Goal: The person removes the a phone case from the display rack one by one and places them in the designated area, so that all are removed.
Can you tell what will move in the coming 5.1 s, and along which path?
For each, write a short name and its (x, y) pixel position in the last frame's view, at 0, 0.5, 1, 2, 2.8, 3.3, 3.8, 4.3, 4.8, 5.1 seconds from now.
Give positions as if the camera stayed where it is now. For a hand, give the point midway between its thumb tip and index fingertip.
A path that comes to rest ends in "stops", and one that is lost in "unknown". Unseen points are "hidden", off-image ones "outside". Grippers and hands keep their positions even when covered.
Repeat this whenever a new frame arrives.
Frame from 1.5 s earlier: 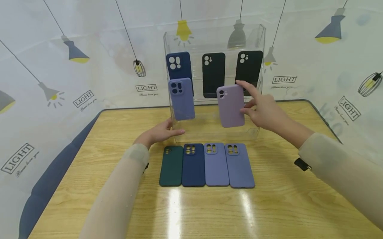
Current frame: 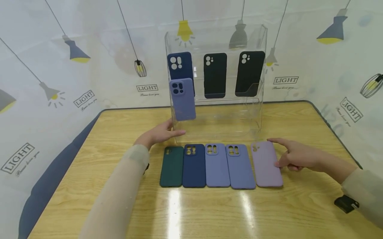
pink-lilac phone case: (266, 163) (265, 167) (265, 167) (267, 174) stops
right hand: (268, 150) (265, 153) (265, 154) (257, 111) (204, 92) (192, 88) (190, 89) stops

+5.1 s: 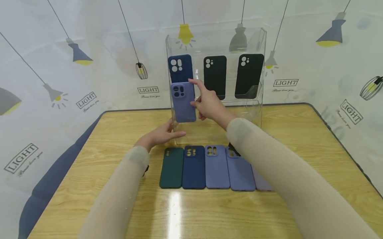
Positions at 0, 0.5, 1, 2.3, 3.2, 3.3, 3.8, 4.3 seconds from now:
periwinkle phone case: (183, 102) (183, 103) (194, 91) (279, 143) (293, 164) (292, 164) (289, 167) (289, 167)
right hand: (191, 93) (191, 93) (203, 85) (290, 132) (294, 146) (294, 147) (290, 153) (290, 153)

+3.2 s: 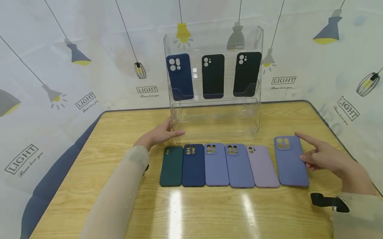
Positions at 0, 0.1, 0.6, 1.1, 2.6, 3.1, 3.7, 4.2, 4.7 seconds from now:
black phone case: (247, 74) (247, 74) (247, 74) (247, 74) (247, 74) (247, 74) (247, 74) (238, 76) (238, 76)
right hand: (292, 143) (292, 144) (289, 150) (288, 150) (275, 122) (263, 74) (251, 63) (241, 67) (241, 67)

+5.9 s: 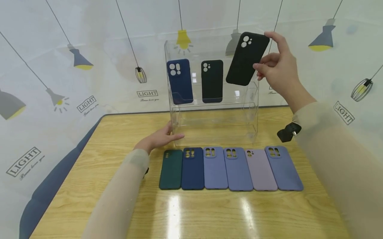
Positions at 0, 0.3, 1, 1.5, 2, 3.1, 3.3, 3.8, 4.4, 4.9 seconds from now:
black phone case: (247, 58) (240, 78) (244, 108) (261, 128) (283, 146) (308, 166) (308, 167) (307, 170) (301, 174) (301, 174)
right hand: (256, 54) (248, 71) (252, 99) (267, 116) (287, 131) (303, 148) (302, 150) (306, 155) (280, 131) (249, 121)

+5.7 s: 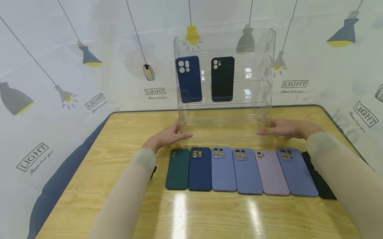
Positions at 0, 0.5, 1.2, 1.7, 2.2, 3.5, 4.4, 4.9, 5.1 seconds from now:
navy blue phone case: (189, 79) (189, 79) (189, 79) (192, 79) (194, 80) (146, 113) (153, 169) (155, 170) (157, 170)
left hand: (189, 124) (187, 125) (178, 71) (186, 68) (187, 68) (137, 101) (152, 151) (154, 153) (155, 153)

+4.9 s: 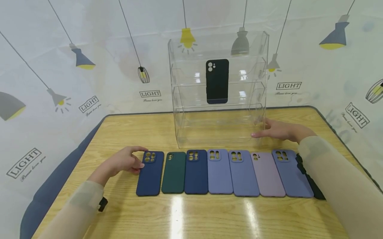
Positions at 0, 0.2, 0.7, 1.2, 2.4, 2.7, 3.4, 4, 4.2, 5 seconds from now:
navy blue phone case: (150, 173) (152, 173) (152, 174) (152, 174) (168, 180) stops
black phone case: (217, 81) (217, 81) (217, 81) (217, 81) (217, 81) (217, 81) (219, 81) (220, 82) (220, 82) (208, 64)
left hand: (149, 155) (150, 156) (150, 158) (151, 157) (201, 76) (206, 73) (213, 73) (213, 77) (212, 77) (199, 60)

